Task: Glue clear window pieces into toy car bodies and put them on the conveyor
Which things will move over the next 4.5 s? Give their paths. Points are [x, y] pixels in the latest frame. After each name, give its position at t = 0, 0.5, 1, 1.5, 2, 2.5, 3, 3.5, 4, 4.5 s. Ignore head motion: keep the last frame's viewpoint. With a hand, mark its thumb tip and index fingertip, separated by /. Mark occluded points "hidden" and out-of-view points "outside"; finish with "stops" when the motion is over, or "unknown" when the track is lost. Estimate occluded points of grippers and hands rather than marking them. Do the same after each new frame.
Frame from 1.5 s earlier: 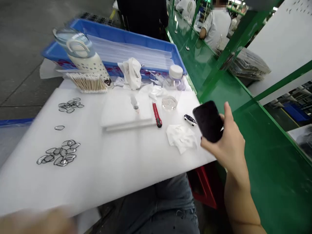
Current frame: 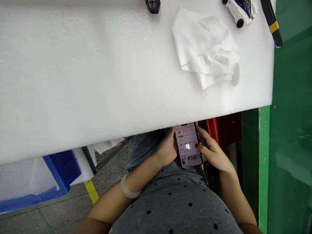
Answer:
left hand: [173, 122]/[188, 127] [173, 123]/[185, 129] [177, 120]/[187, 125] [176, 119]/[185, 124] [176, 119]/[183, 123] [178, 118]/[181, 125] [178, 118]/[181, 125] [176, 118]/[180, 124] [177, 117]/[181, 125] [177, 118]/[182, 122]
right hand: [195, 144]/[193, 124] [193, 141]/[191, 124] [186, 136]/[189, 123] [187, 130]/[187, 122] [190, 125]/[186, 121] [189, 137]/[187, 123] [187, 142]/[189, 121] [182, 156]/[192, 118] [188, 141]/[190, 119] [193, 138]/[189, 124]

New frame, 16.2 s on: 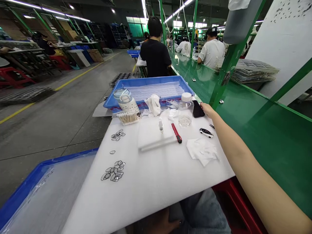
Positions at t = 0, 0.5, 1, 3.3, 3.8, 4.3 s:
white and black toy car: [206, 133] [206, 133] [207, 132] [177, 172] stops
white and black toy car: [221, 101] [221, 101] [221, 101] [221, 101] [231, 112] [232, 112]

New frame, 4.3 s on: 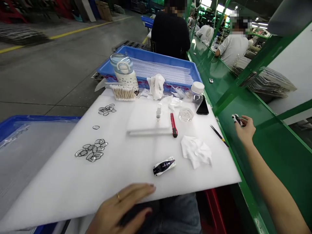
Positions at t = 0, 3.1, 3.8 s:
white and black toy car: [164, 166] [158, 175] [167, 176]
white and black toy car: [237, 120] [208, 141] [208, 141]
small glue bottle: [158, 113] [158, 113] [162, 144]
left hand: [148, 210]/[155, 191] [156, 178]/[165, 157] [163, 180]/[163, 165]
right hand: [236, 123]/[242, 117] [187, 117]/[183, 107] [168, 146]/[165, 150]

